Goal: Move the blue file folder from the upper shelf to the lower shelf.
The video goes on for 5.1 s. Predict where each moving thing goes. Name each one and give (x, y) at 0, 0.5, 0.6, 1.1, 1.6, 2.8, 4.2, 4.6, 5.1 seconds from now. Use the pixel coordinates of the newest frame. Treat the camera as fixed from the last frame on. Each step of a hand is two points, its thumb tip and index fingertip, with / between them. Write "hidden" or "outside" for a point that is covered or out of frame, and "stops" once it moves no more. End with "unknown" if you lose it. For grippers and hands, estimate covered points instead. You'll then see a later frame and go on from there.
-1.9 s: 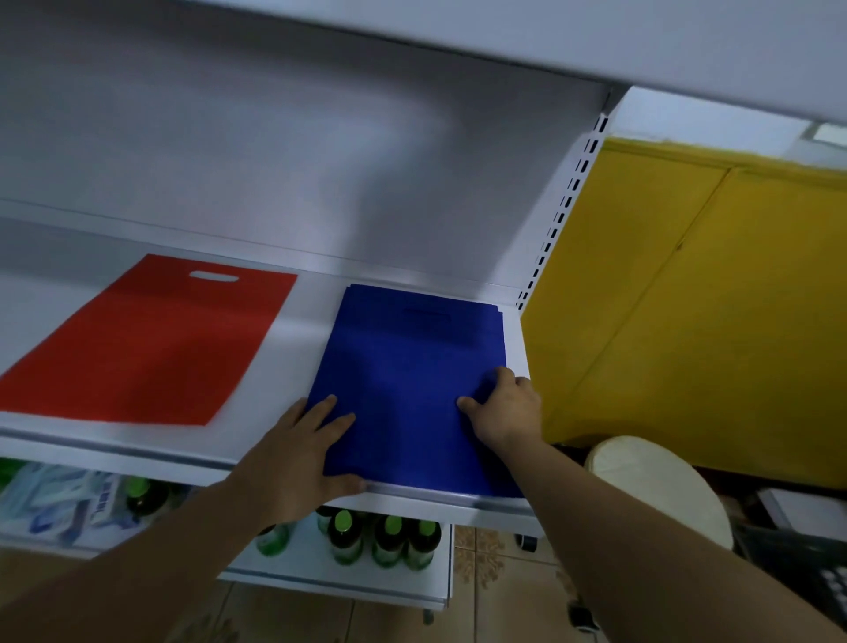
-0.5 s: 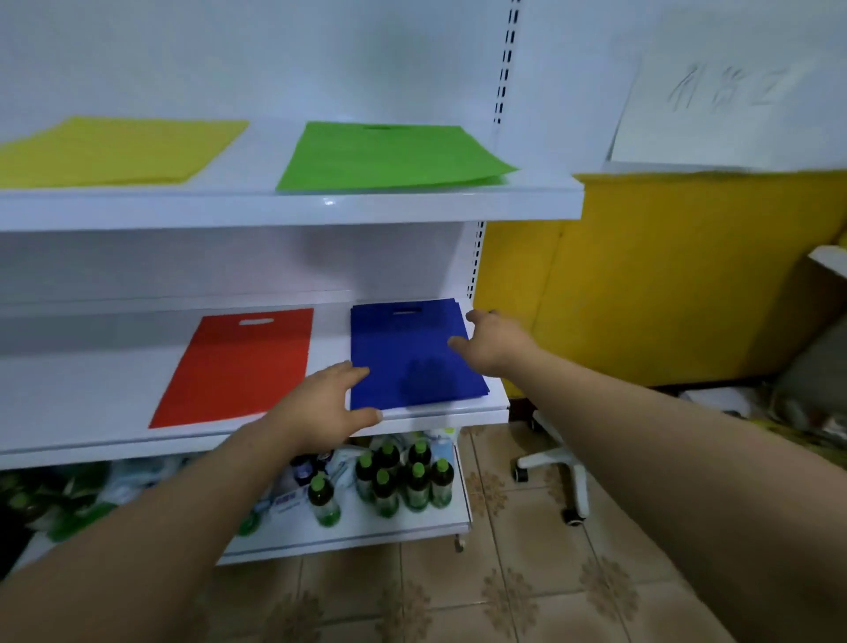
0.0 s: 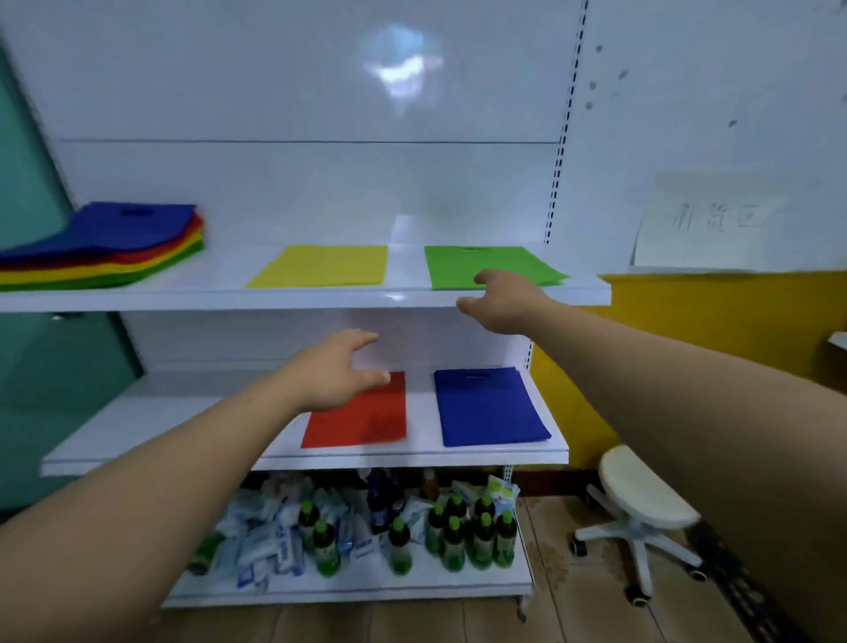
blue flat bag with cut-out handle: (112, 231) (112, 231) (112, 231) (112, 231) (112, 231) (113, 222) (451, 424) (535, 465) (567, 435)
left hand: (388, 375)/(375, 330) (247, 288)/(233, 251) (245, 267)/(230, 232) (173, 258)/(158, 227) (28, 247)/(24, 218) (52, 246)/(55, 226) (350, 395)/(370, 354) (436, 428)/(453, 391) (491, 406)/(499, 380)
right hand: (458, 297)/(478, 271) (333, 216)/(352, 199) (332, 198)/(351, 182) (242, 211)/(262, 201) (130, 216)/(159, 209) (139, 178)/(139, 153) (519, 391)/(559, 354) (623, 434)/(665, 405) (633, 392)/(655, 377)

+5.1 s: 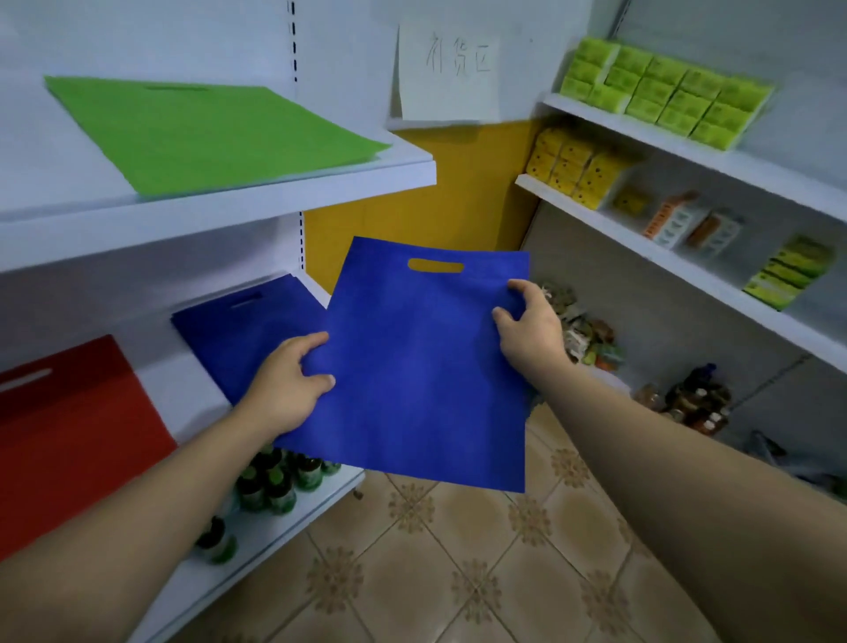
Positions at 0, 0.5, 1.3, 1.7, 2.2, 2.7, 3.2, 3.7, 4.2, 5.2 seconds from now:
blue flat bag with cut-out handle: (421, 362) (330, 353) (265, 353) (263, 351) (247, 333) stops
left hand: (330, 372)/(323, 327) (276, 373)/(251, 346) (304, 399)/(251, 375) (299, 393)/(248, 371) (315, 392)/(259, 351) outside unknown
right hand: (500, 300)/(512, 273) (380, 281)/(380, 265) (303, 325)/(305, 300) (308, 319)/(308, 301) (324, 306)/(315, 273) outside unknown

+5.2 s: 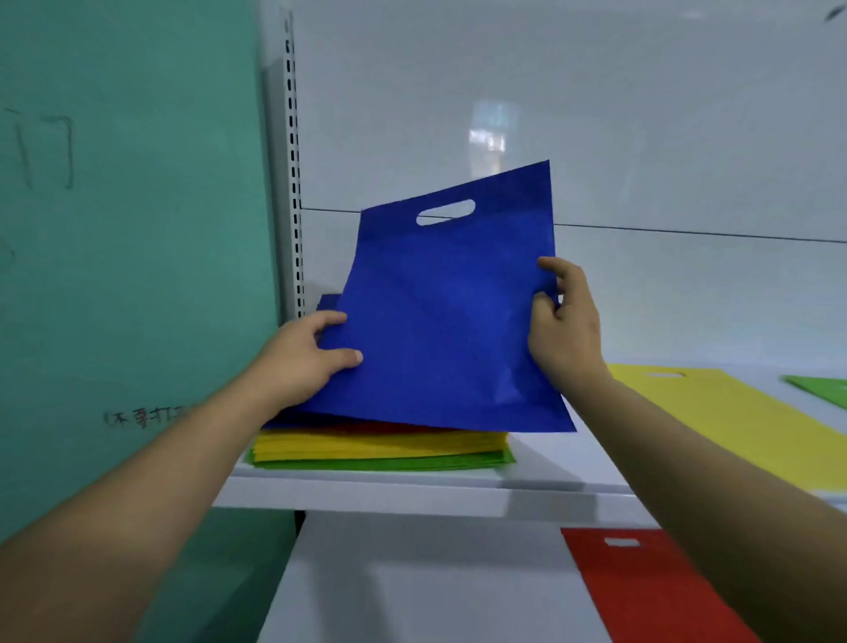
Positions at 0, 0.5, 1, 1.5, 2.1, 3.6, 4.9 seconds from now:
blue flat bag with cut-out handle: (443, 316) (713, 458) outside outside outside (820, 591) (820, 591)
left hand: (363, 351)/(351, 311) (572, 481)/(586, 405) outside outside outside outside (802, 568)/(702, 486)
right hand: (545, 294)/(535, 258) outside unknown

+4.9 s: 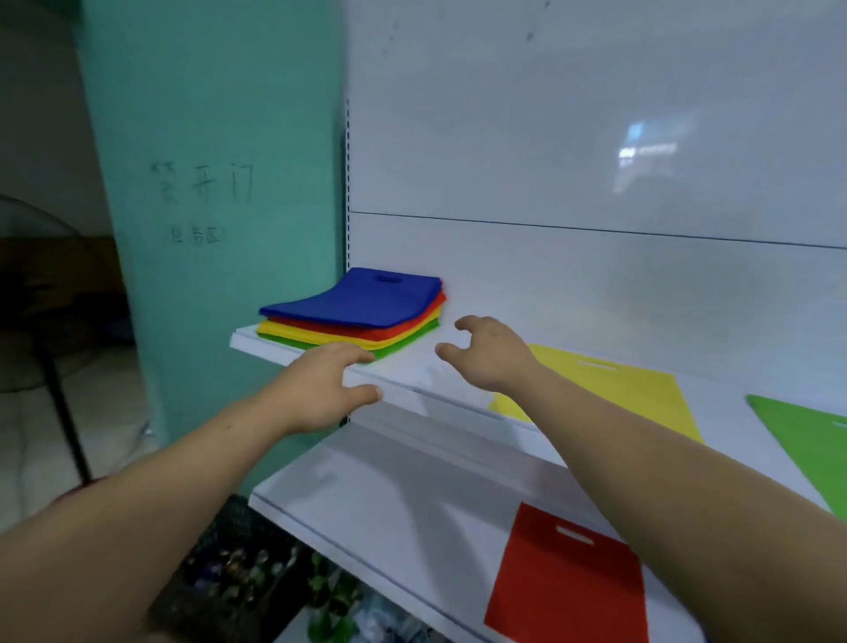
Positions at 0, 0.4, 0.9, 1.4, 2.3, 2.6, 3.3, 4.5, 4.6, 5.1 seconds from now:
blue flat bag with cut-out handle: (364, 298) (364, 298) (361, 304) (354, 286) (666, 538) outside outside outside outside outside
left hand: (383, 388)/(374, 350) (310, 323)/(299, 304) (307, 306)/(309, 301) (302, 307)/(320, 297) (517, 499)/(534, 438) outside outside outside outside outside
right hand: (439, 344)/(458, 322) (382, 310)/(403, 298) (388, 301)/(420, 301) (390, 269)/(396, 252) outside unknown

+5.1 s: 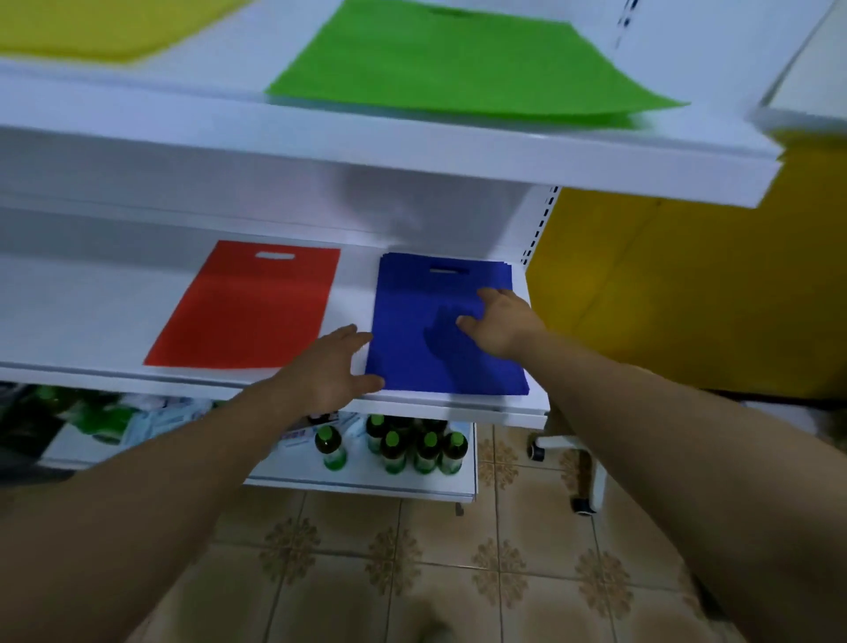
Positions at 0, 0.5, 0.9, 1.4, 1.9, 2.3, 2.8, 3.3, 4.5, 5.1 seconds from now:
left hand: (386, 378)/(369, 326) outside unknown
right hand: (459, 311)/(483, 286) (93, 259)/(192, 165) unknown

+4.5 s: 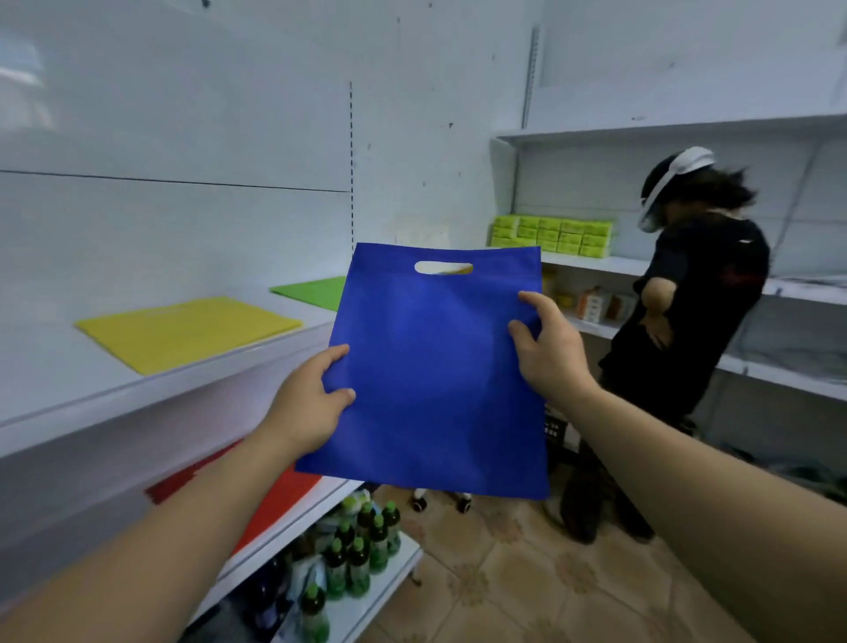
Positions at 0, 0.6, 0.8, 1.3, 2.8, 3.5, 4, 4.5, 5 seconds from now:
blue flat bag with cut-out handle: (437, 369) (475, 397) (457, 395) (422, 407) (351, 429) (351, 429) hidden hidden hidden
left hand: (349, 388)/(345, 342) (417, 404)/(409, 374) (410, 398)/(403, 374) (391, 406)/(380, 392) (381, 424)/(350, 415) (327, 408)/(278, 383) (12, 422)/outside outside outside
right hand: (517, 316)/(524, 288) (530, 348)/(534, 328) (503, 349)/(506, 333) (449, 357)/(449, 349) (380, 388)/(379, 379) (324, 336)/(312, 312) (39, 304)/(27, 276) outside outside

